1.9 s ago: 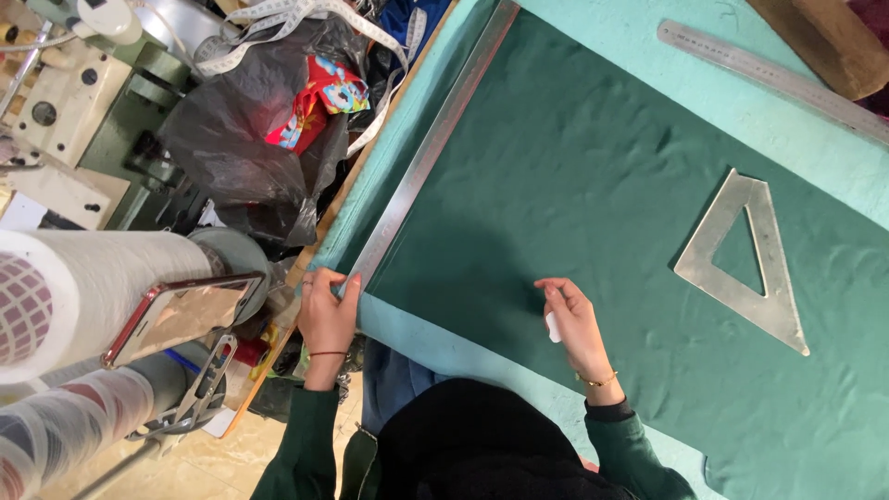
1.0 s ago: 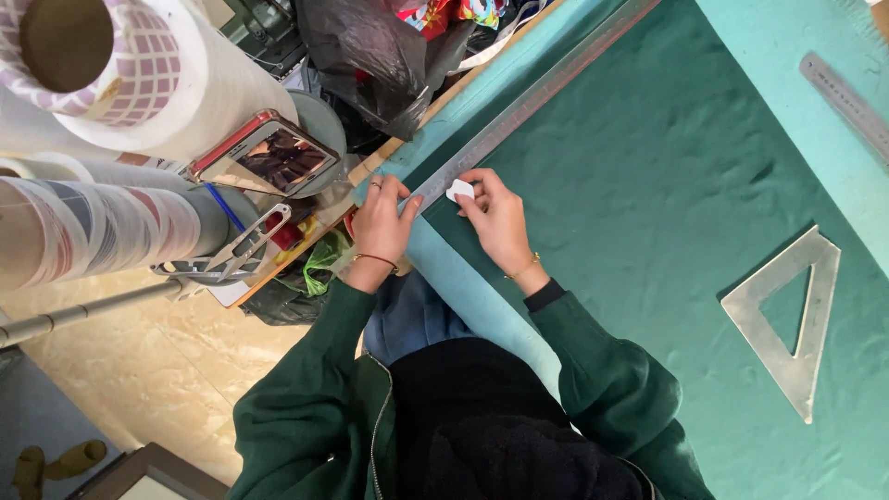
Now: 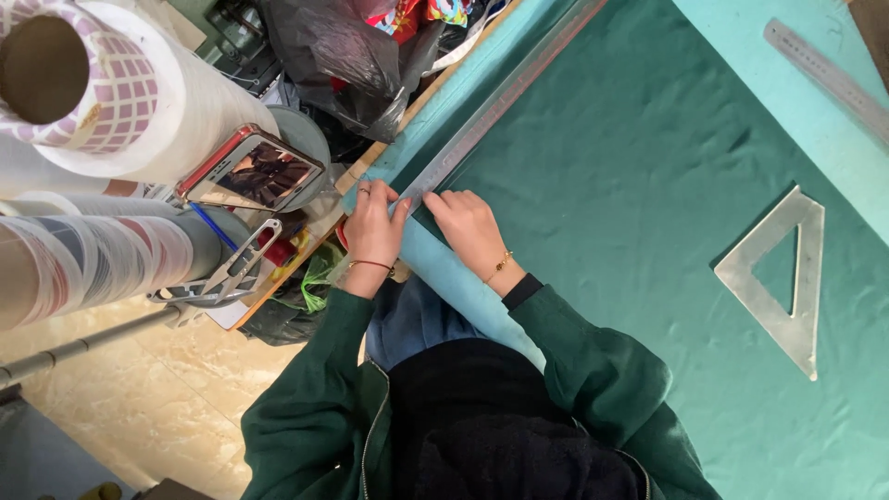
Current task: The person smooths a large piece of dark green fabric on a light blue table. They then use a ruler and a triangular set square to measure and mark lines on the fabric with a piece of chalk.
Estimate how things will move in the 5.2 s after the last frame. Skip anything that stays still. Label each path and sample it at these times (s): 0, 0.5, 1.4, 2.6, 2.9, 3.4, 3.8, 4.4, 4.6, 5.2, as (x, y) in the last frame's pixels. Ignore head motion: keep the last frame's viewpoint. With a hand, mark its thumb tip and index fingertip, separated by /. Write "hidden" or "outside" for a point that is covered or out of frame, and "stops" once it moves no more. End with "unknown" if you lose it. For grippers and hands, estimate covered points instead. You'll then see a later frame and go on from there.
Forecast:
medium straight ruler: (511, 92) (524, 108) (821, 400) (798, 377) (806, 384) (776, 396) (775, 398) (772, 399) (770, 396) (757, 392)
white tailor's chalk: (501, 251) (557, 303) outside outside outside outside (760, 488) (754, 470) (755, 465) (759, 465)
left hand: (410, 204)/(391, 202) (433, 212)/(429, 211) (745, 460)/(769, 439) (760, 391)/(802, 365) (770, 423)/(813, 392) (761, 417)/(802, 387) (731, 429)/(757, 421) (694, 472)/(722, 465) (687, 477)/(719, 468) (664, 475)/(711, 464)
right hand: (438, 202)/(432, 205) (562, 301)/(557, 298) outside outside outside outside (765, 492)/(766, 490) (758, 471)/(762, 472) stops

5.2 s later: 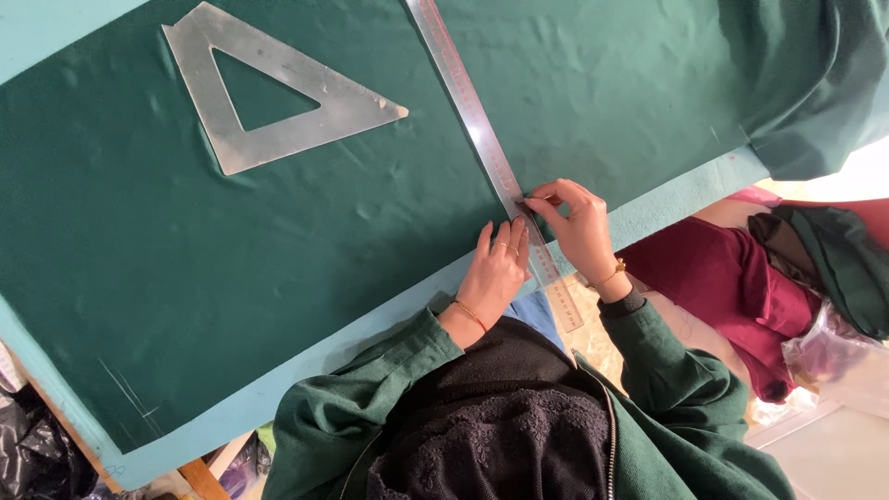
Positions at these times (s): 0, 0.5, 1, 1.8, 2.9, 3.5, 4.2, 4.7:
medium straight ruler: (479, 136) (476, 130) (477, 128) (632, 39) (634, 35) (642, 51) (634, 54) (632, 50)
white tailor's chalk: (524, 201) (598, 214) (556, 297) (695, 243) (703, 224) (704, 129) (682, 110) hidden
left hand: (528, 273)/(525, 230) (529, 289)/(529, 243) (540, 311)/(542, 291) (633, 104)/(629, 38) (638, 74)/(627, 19) (661, 150)/(669, 119) (669, 197)/(670, 149) (667, 202)/(668, 151)
right hand: (525, 202)/(533, 201) (601, 207)/(608, 205) (562, 289)/(556, 291) (710, 219)/(694, 227) (718, 199)/(700, 218) (707, 121)/(710, 120) (687, 109)/(689, 110) (727, 94)/(734, 99)

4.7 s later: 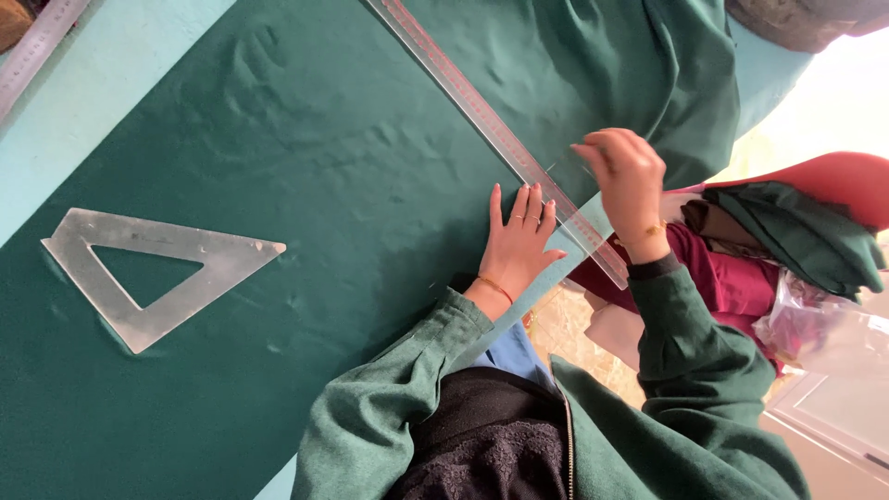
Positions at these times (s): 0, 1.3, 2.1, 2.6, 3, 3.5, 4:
medium straight ruler: (486, 122) (20, 446) outside outside outside outside outside
white tailor's chalk: hidden (295, 473) outside outside outside outside outside
left hand: (567, 250)/(552, 204) outside outside outside outside outside outside
right hand: (577, 149)/(586, 151) (278, 460)/(296, 467) outside outside outside outside outside

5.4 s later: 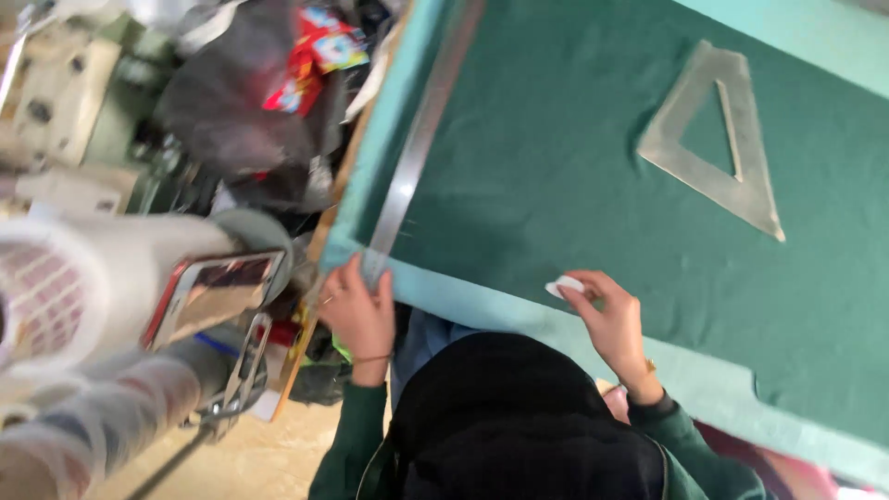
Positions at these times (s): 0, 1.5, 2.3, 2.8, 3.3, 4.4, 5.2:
medium straight ruler: (425, 128) (737, 314) stops
long flexible steel ruler: outside outside outside outside (843, 45) outside (721, 370)
white tailor's chalk: (564, 287) outside outside (880, 45) outside outside (848, 409)
left hand: (390, 273)/(358, 256) (675, 320)/(680, 276) (672, 307)/(677, 272) (711, 66)/(673, 52) (718, 35)/(742, 14) (694, 198)/(714, 184) (527, 286)/(528, 311)
right hand: (559, 288)/(562, 278) outside outside outside/(876, 38) outside outside (869, 405)/(848, 391)

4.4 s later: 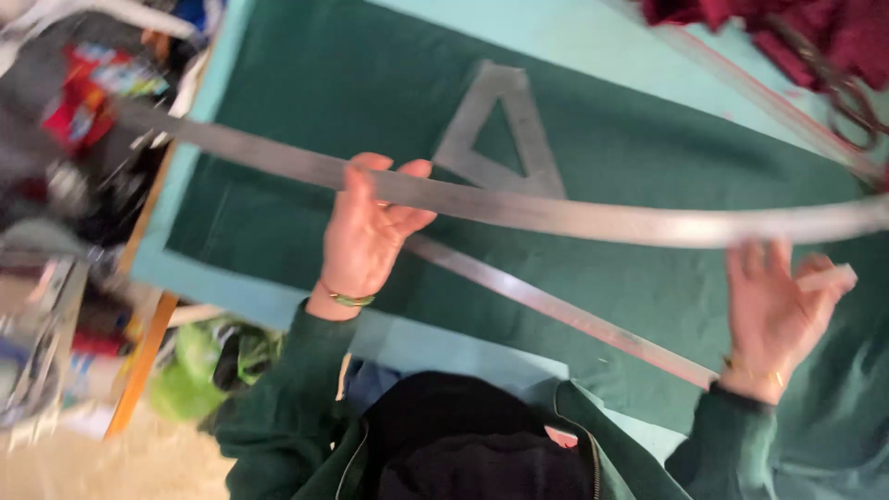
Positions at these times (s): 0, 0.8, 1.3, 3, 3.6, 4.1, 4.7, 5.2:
long flexible steel ruler: (569, 218) (469, 345) (445, 339) (516, 339) (507, 339) (508, 338) (506, 338) (474, 332)
white tailor's chalk: (831, 279) (646, 395) (631, 389) (685, 400) (682, 411) (683, 412) (683, 414) (610, 344)
left hand: (353, 177)/(389, 167) (323, 285)/(334, 310) (278, 272)/(226, 247) (285, 265)/(240, 241) (291, 266)/(241, 243) (290, 266)/(245, 244) (296, 264)/(241, 242) (281, 268)/(231, 243)
right hand: (850, 280)/(826, 275) (659, 388)/(648, 378) (643, 386)/(626, 372) (695, 404)/(692, 400) (692, 416)/(687, 414) (692, 417)/(687, 418) (694, 417)/(688, 416) (622, 347)/(619, 347)

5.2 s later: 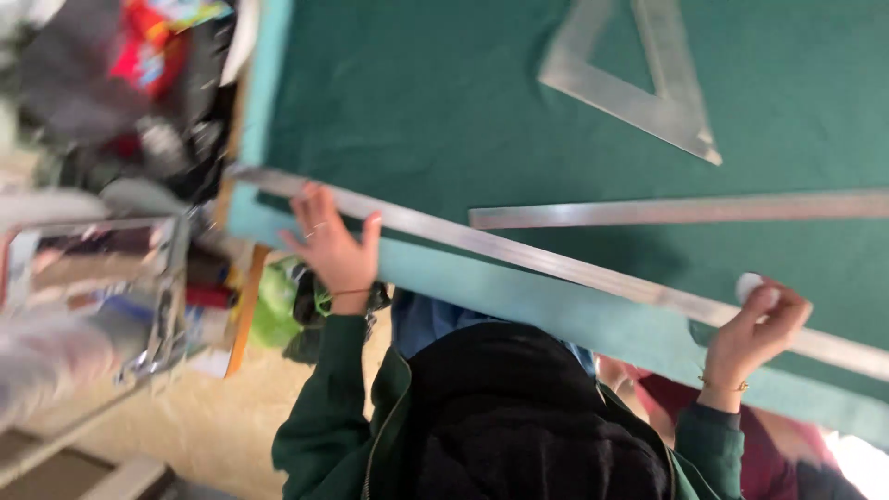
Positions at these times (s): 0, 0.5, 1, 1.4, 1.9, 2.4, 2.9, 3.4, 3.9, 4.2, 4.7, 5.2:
long flexible steel ruler: (583, 275) (518, 269) (591, 304) (483, 262) (527, 261) (552, 266) (589, 275) (606, 278) (601, 278) (593, 279) (604, 282) (605, 280)
white tailor's chalk: (751, 287) (536, 173) (272, 164) (385, 196) (539, 239) (652, 272) (762, 304) hidden hidden hidden outside (719, 327)
left hand: (378, 213)/(324, 188) (377, 216)/(316, 194) (380, 218)/(319, 197) (383, 215)/(320, 195) (491, 262)/(461, 228) (567, 324)/(571, 271) (645, 336)/(653, 296) (684, 351)/(725, 320) (720, 365)/(760, 331) (749, 370)/(803, 343) (767, 364)/(801, 336) (593, 296)/(587, 268)
right hand: (769, 292)/(762, 291) (532, 170)/(537, 172) (274, 168)/(264, 157) (367, 202)/(360, 198) (543, 242)/(535, 234) (596, 270)/(599, 269) (766, 302)/(762, 294) (800, 313)/(794, 325) outside/(883, 345) (888, 345)/(876, 351) outside (723, 331)/(733, 326)

